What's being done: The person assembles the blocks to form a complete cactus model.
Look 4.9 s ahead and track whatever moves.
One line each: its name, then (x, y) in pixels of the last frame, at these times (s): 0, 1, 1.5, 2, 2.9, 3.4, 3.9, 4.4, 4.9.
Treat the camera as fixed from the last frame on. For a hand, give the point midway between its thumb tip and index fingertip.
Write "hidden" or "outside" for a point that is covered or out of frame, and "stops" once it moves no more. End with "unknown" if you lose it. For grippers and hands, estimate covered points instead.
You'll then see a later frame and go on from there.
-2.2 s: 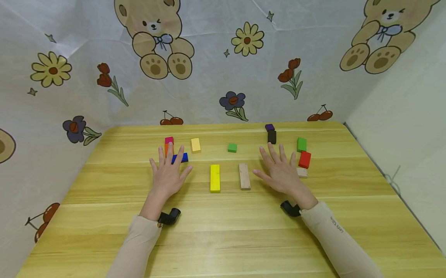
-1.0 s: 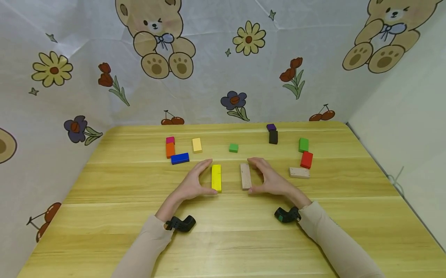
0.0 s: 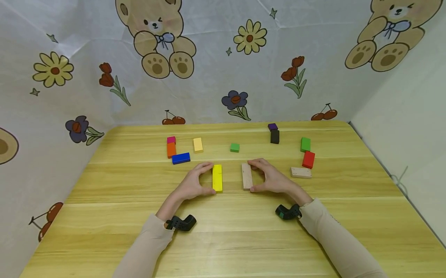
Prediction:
long yellow block: (217, 178) (230, 198) (236, 207) (239, 210) stops
long plain wooden block: (247, 176) (244, 176) (240, 176) (239, 176) stops
left hand: (218, 178) (231, 198) (237, 208) (241, 211) (240, 210) (241, 211) (241, 211) (241, 206) (242, 198)
right hand: (251, 176) (248, 176) (244, 175) (243, 173) (241, 176) (241, 177) (240, 178) (242, 172) (242, 145)

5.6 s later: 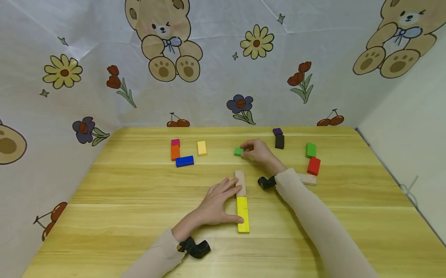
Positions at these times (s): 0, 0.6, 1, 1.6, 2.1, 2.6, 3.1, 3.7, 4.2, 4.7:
small green cube: (238, 152) (239, 155) (239, 162) stops
right hand: (244, 151) (244, 154) (245, 161) (244, 165) (244, 167) (246, 164) (285, 166) (322, 173) (320, 178) (317, 179)

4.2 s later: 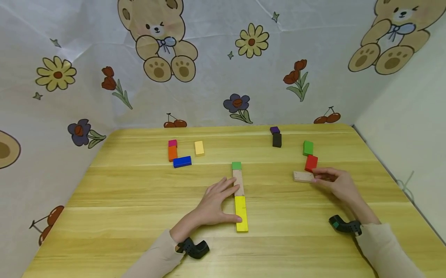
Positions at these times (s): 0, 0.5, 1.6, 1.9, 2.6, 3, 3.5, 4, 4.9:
short plain wooden block: (303, 177) (303, 176) (272, 174) (258, 174) (253, 176) stops
right hand: (317, 176) (314, 177) (283, 175) (268, 174) (262, 177) (261, 179) (261, 179) (265, 174) (319, 155)

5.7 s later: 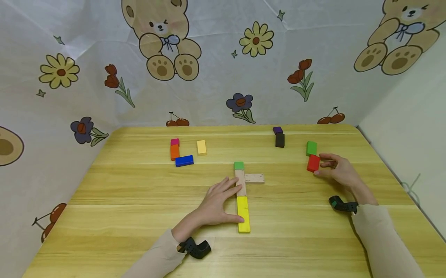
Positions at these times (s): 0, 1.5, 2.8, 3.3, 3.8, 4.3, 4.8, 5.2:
red block: (313, 163) (304, 161) (263, 163) (263, 164) stops
right hand: (320, 164) (311, 161) (269, 162) (268, 164) (268, 166) (267, 166) (267, 166) (286, 152)

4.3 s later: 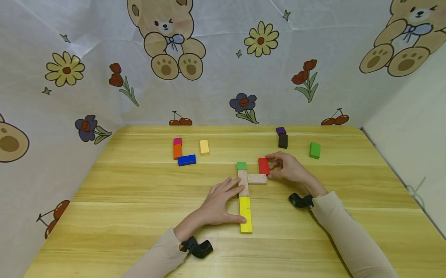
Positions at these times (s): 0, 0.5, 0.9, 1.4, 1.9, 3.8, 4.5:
green rectangular block: (315, 151) (315, 151) (315, 151) (315, 151) (315, 151) (302, 145) (267, 144)
right hand: (270, 167) (270, 167) (289, 152) (324, 144) (322, 150) (309, 144) (274, 144)

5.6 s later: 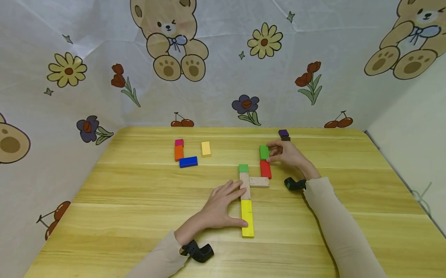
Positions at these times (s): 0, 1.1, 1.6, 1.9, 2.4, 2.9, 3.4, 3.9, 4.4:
right hand: (270, 153) (269, 154) (274, 152) (275, 159) (268, 169) unknown

